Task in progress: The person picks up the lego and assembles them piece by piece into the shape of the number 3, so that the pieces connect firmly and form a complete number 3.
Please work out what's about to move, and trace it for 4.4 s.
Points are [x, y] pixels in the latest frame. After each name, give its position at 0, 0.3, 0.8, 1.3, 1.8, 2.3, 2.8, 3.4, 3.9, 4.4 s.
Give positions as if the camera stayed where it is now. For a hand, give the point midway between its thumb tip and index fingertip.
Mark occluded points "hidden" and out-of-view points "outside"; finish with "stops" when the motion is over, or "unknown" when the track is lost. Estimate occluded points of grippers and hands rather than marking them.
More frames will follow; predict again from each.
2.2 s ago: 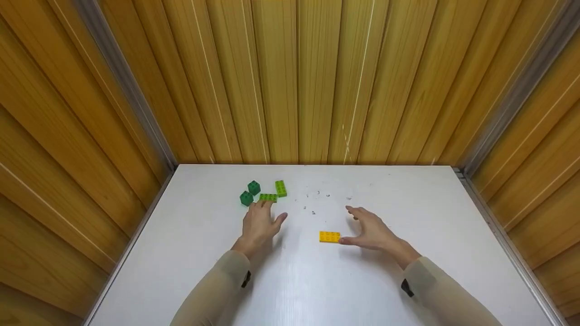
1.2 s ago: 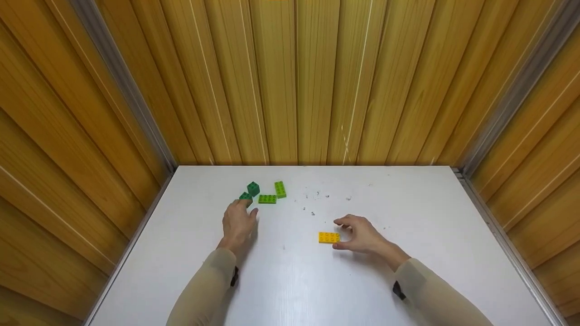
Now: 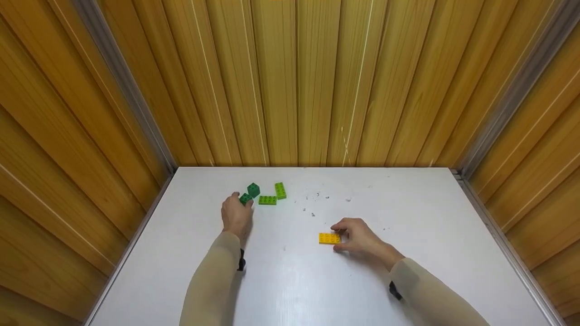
dark green square lego brick: [246, 199] [246, 199] [245, 199] [245, 199] [247, 198] [250, 199] [253, 200] [260, 202] [267, 203] [274, 205]
left hand: [250, 200] [249, 202] [248, 204] [248, 206] [250, 205] [254, 205] [257, 205] [265, 207] [271, 208] [277, 209]

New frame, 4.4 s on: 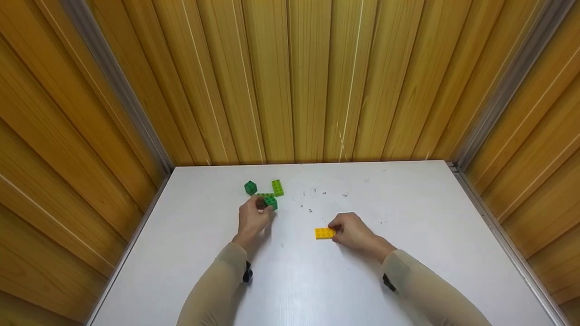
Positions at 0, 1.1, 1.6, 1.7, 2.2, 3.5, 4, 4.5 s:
dark green square lego brick: [271, 202] [286, 204] [293, 206] [295, 206] [300, 209] [316, 216] [322, 219] [327, 222]
left hand: [274, 206] [290, 207] [297, 210] [298, 210] [303, 212] [320, 219] [326, 223] [331, 226]
right hand: [334, 237] [335, 235] [334, 236] [335, 236] [335, 237] [334, 232] [334, 227] [335, 224]

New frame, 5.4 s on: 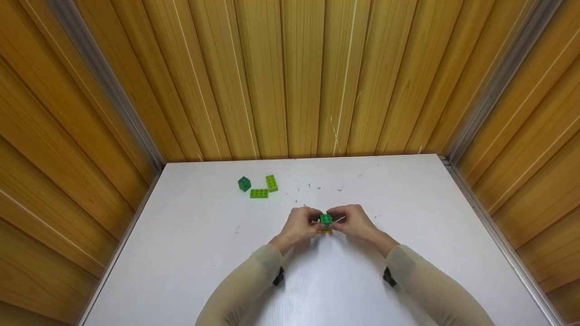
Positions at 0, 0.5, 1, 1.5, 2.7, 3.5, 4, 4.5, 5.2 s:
left hand: [330, 225] [329, 227] [328, 229] [329, 227] [305, 196] [286, 193] [285, 197] stops

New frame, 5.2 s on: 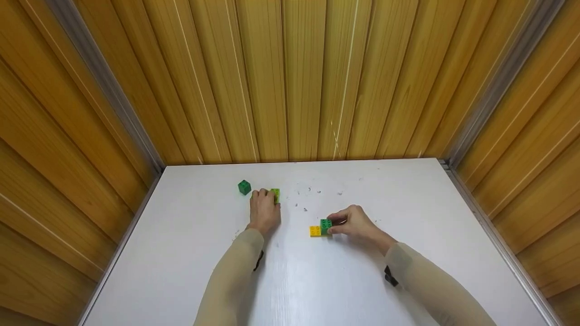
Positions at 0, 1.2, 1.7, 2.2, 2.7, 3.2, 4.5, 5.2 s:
lime green flat lego plate: [275, 195] [280, 199] [285, 200] [292, 203] [300, 207] [305, 210] [320, 218] [321, 220]
left hand: [282, 202] [281, 203] [287, 205] [294, 205] [303, 209] [308, 213] [322, 221] [324, 223]

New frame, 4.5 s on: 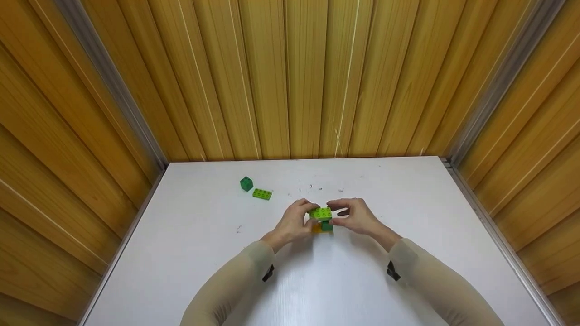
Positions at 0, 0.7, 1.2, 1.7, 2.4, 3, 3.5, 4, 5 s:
left hand: [323, 217] [325, 219] [324, 220] [324, 222] [324, 221] [321, 220] [318, 217] [310, 209] [283, 191]

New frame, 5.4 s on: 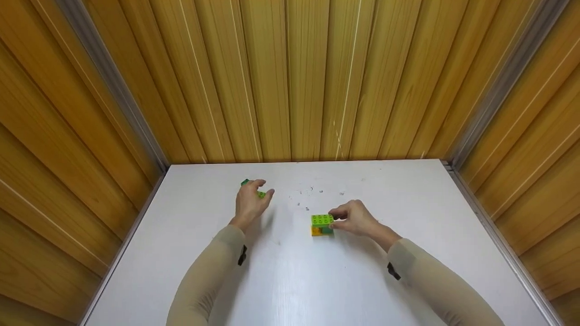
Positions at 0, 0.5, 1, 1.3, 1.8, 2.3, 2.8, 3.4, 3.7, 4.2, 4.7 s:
dark green square lego brick: [245, 182] [245, 182] [245, 182] [245, 182] [245, 182] [247, 183] [246, 183] [245, 182] [244, 182] [252, 183] [260, 186]
left hand: [275, 189] [261, 186] [253, 187] [248, 186] [246, 184] [246, 184] [250, 189] [249, 187] [248, 186] [256, 186] [264, 188]

